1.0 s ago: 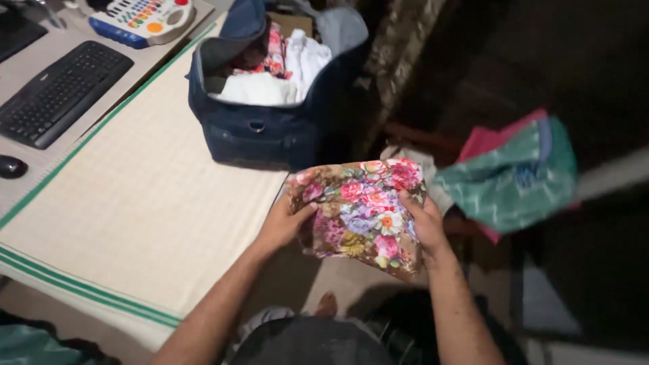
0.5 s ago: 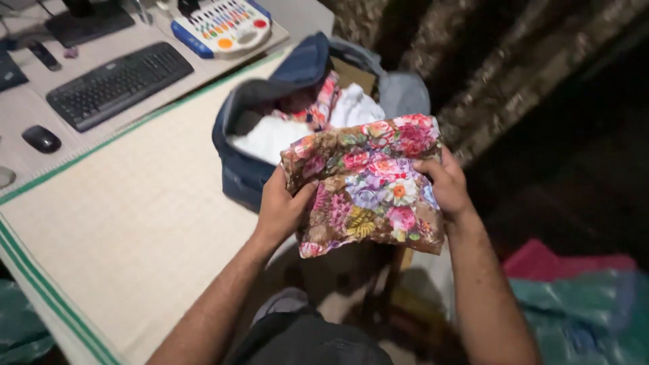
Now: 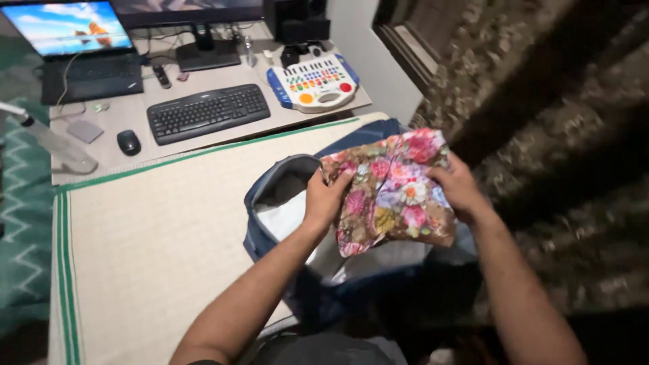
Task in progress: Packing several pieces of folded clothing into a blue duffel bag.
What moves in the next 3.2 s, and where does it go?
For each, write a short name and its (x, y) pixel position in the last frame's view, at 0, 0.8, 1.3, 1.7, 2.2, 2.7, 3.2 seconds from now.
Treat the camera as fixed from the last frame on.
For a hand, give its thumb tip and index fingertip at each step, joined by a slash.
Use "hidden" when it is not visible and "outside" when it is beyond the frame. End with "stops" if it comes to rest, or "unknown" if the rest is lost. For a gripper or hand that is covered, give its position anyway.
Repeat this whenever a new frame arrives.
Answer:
folded brown floral garment: (390, 193) (383, 183) (346, 173) (353, 173) (360, 169) (360, 172) (339, 186)
blue duffel bag: (335, 243) (342, 212) (351, 198) (348, 195) (352, 200) (349, 209) (349, 209)
left hand: (350, 175)/(341, 164) (331, 171)/(332, 161) (301, 143)/(308, 119) (313, 146)/(311, 121) (315, 160)/(317, 128) (339, 165)/(325, 132) (348, 213)/(327, 183)
right hand: (427, 170)/(423, 153) (380, 172)/(374, 152) (336, 159)/(339, 145) (362, 138)/(366, 128) (330, 177)/(328, 155) (347, 174)/(352, 153) (360, 190)/(359, 170)

